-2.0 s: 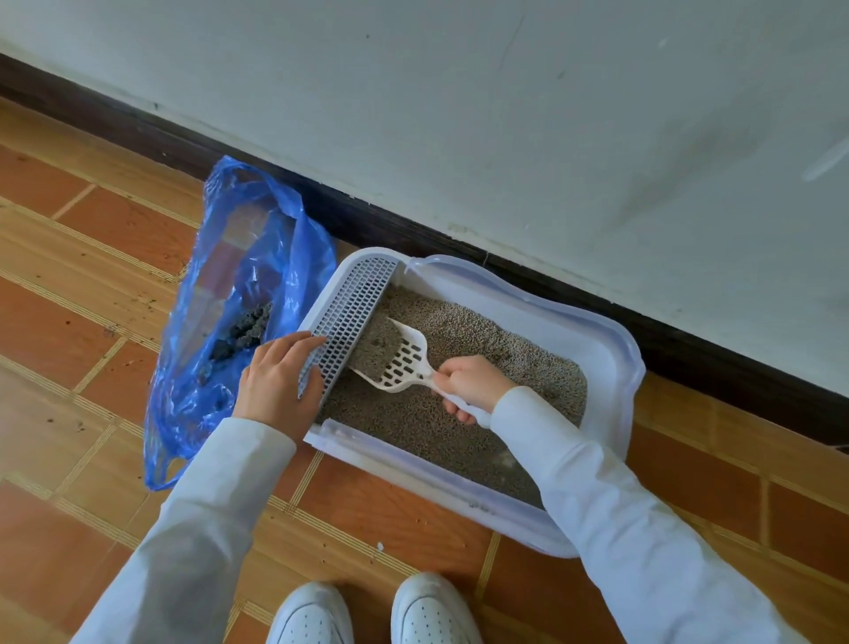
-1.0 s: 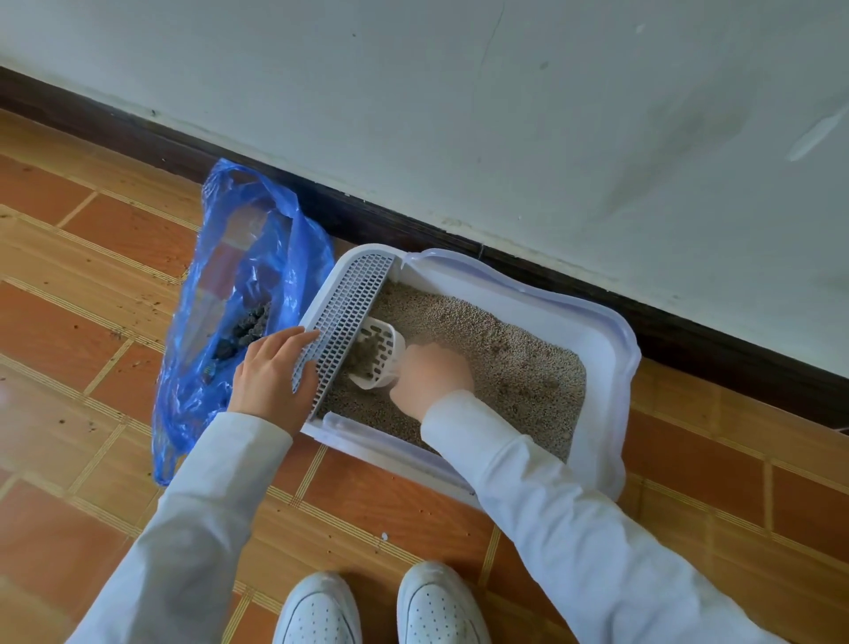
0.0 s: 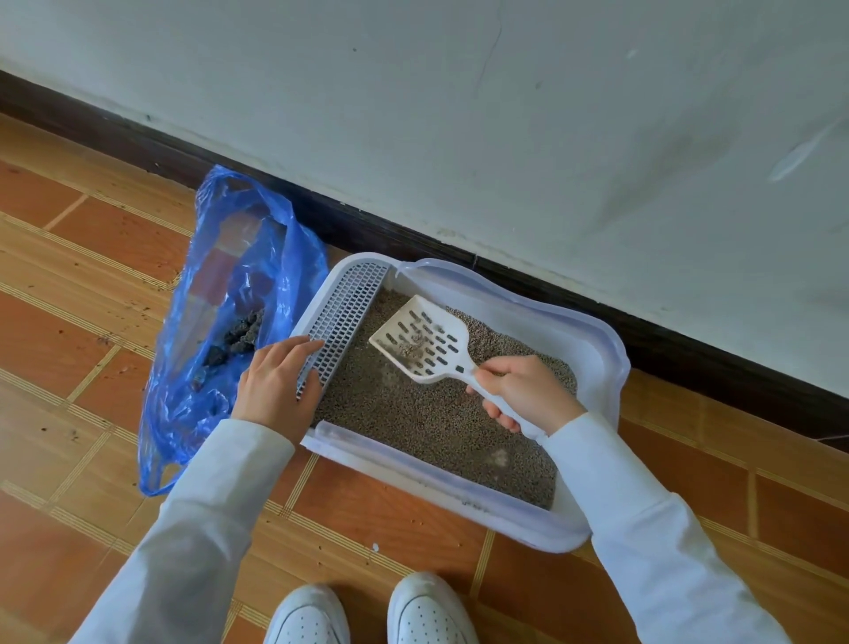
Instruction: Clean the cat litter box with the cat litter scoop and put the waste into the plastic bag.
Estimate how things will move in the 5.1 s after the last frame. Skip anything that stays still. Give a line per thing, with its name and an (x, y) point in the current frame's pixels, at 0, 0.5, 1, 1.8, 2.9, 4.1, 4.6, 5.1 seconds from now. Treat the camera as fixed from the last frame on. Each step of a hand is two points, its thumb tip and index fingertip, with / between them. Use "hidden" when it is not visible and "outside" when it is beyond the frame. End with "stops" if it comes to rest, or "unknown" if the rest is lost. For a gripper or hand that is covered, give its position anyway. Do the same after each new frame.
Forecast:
white slotted litter scoop: (432, 347) (375, 302) (243, 286) (392, 325) (497, 376) (404, 310) (240, 275) (233, 292)
left hand: (310, 375)/(319, 345) (292, 372)/(298, 344) (253, 388)/(256, 358) (317, 365)/(330, 344) (355, 361)/(364, 344) (296, 357)/(306, 340) (197, 391)/(207, 371) (199, 401)/(200, 371)
right hand: (473, 372)/(468, 394) (416, 325)/(411, 348) (281, 292)/(296, 296) (425, 346)/(428, 373) (513, 388)/(511, 415) (447, 337)/(439, 358) (282, 286)/(296, 293) (286, 297)/(285, 281)

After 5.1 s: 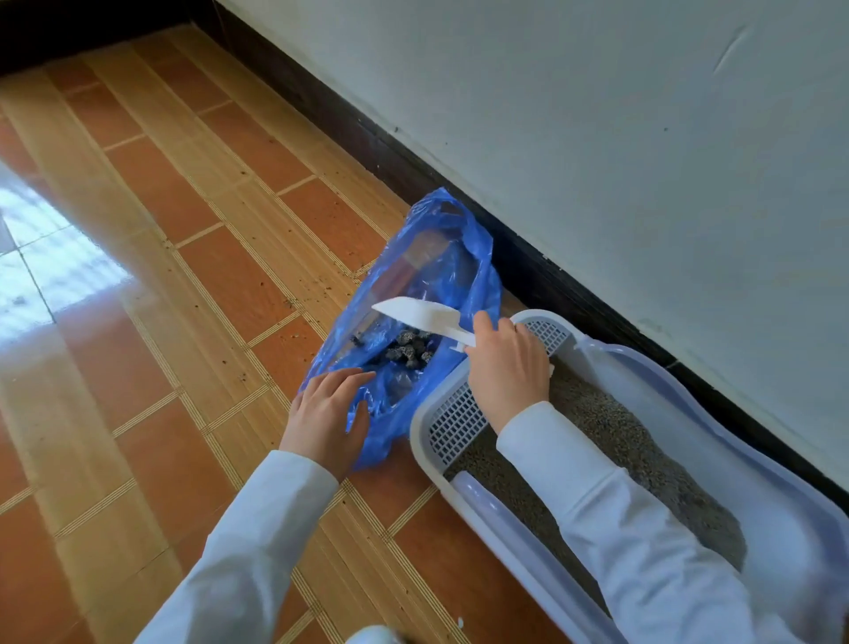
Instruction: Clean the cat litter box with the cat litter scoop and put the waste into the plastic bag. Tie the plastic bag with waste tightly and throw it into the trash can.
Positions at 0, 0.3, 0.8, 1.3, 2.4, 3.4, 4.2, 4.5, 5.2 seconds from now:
white slotted litter scoop: (427, 317) (546, 337) (691, 513) (685, 542) hidden hidden hidden hidden hidden
blue plastic bag: (402, 336) (402, 336) (402, 336) (402, 336) (391, 336) (373, 308) (307, 274) (299, 317) (313, 346)
left hand: (362, 405)/(371, 377) (413, 400)/(423, 376) (524, 430)/(529, 409) (526, 434)/(530, 413) (303, 419)/(277, 397) (241, 316)/(262, 305) outside outside (270, 100)/(297, 110)
right hand: (473, 340)/(476, 324) (583, 381)/(581, 386) (695, 577)/(704, 572) (648, 562)/(672, 589) (449, 222)/(461, 193) (409, 192)/(415, 198) outside outside (299, 149)/(258, 81)

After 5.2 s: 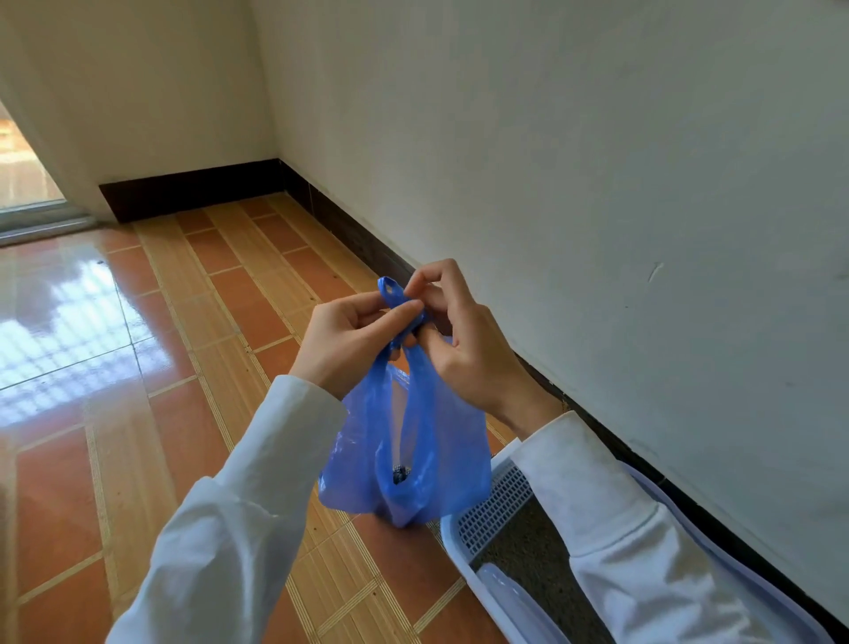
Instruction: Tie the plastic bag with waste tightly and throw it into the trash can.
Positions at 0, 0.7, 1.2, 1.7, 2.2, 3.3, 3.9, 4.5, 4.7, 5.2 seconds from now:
blue plastic bag: (405, 432) (405, 435) (406, 439) (396, 419) (398, 443) (412, 450) (421, 461) (414, 445) stops
left hand: (417, 303)/(423, 304) (401, 317)/(419, 295) (404, 326)/(412, 355) (382, 306)/(391, 298) (278, 403)/(281, 397) (414, 368)/(437, 362) (420, 378)/(436, 366) (404, 363)/(387, 341) (384, 362)/(386, 351) (379, 365)/(390, 378)
right hand: (423, 322)/(413, 295) (424, 311)/(425, 314) (409, 294)/(436, 314) (419, 297)/(415, 333) (527, 389)/(513, 405) (444, 336)/(448, 350) (435, 356)/(415, 357) (429, 371)/(433, 367) (445, 367)/(443, 358) (468, 368)/(458, 360)

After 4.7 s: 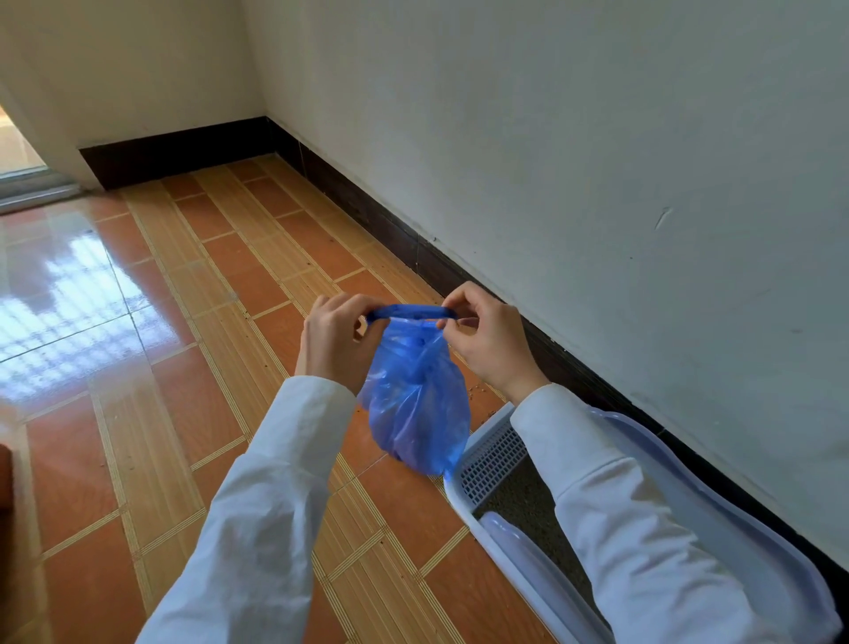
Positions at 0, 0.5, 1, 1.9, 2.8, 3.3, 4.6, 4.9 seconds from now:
blue plastic bag: (414, 394) (417, 397) (409, 404) (379, 158) hidden hidden hidden hidden
left hand: (382, 318)/(384, 308) (377, 322)/(389, 335) (380, 331)/(384, 329) (306, 124)/(309, 109) unknown
right hand: (445, 323)/(443, 314) (469, 324)/(458, 316) (448, 327)/(437, 319) (444, 137)/(437, 124) unknown

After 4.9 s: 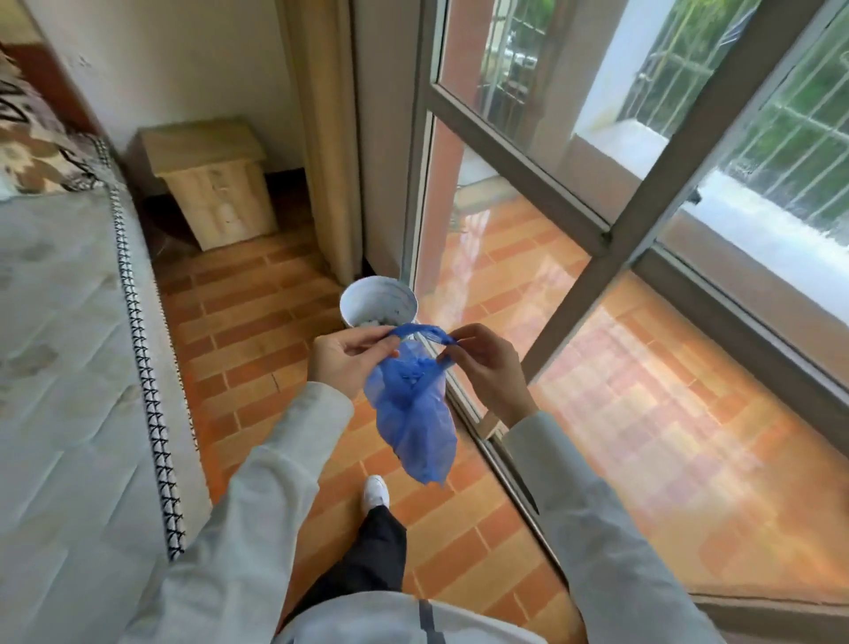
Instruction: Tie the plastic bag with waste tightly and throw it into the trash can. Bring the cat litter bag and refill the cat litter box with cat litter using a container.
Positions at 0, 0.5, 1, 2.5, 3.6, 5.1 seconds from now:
blue plastic bag: (413, 405) (380, 231) (382, 199) (366, 210) hidden hidden
left hand: (394, 344)/(394, 330) (365, 214)/(364, 208) (365, 195)/(361, 193) (371, 186)/(377, 174) (505, 623)/(550, 643) unknown
right hand: (453, 353)/(449, 345) (405, 220)/(405, 217) (396, 199)/(394, 198) (427, 197)/(437, 189) outside unknown

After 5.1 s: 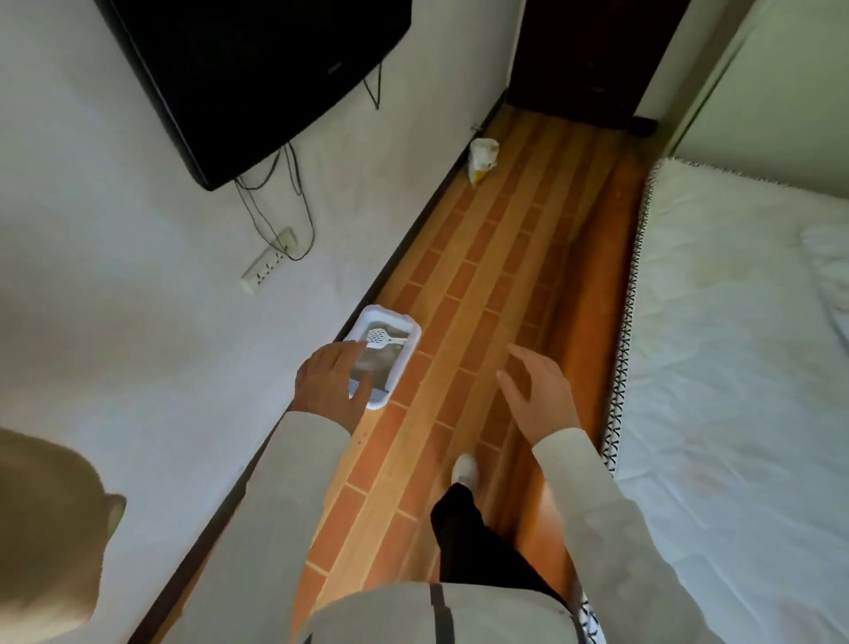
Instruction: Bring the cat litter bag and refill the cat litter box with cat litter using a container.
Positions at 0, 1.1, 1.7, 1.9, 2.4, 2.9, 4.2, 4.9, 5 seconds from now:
white and yellow cat litter bag: (482, 159) (482, 159) (482, 159) (482, 159) (482, 159) (482, 159) (480, 158) (487, 141) (492, 131)
left hand: (364, 374)/(360, 353) (519, 86)/(516, 83) (559, 28)/(551, 34) (558, 16)/(548, 20) (543, 1)/(532, 11) (518, 11)/(512, 10) (480, 144)/(478, 154) (484, 129)/(487, 135) (488, 118)/(490, 124)
right hand: (500, 373)/(508, 347) (592, 99)/(597, 91) (613, 35)/(616, 30) (610, 17)/(612, 12) (581, 2)/(579, 1) outside (487, 138)/(488, 139) (492, 119)/(496, 121) (496, 107)/(500, 108)

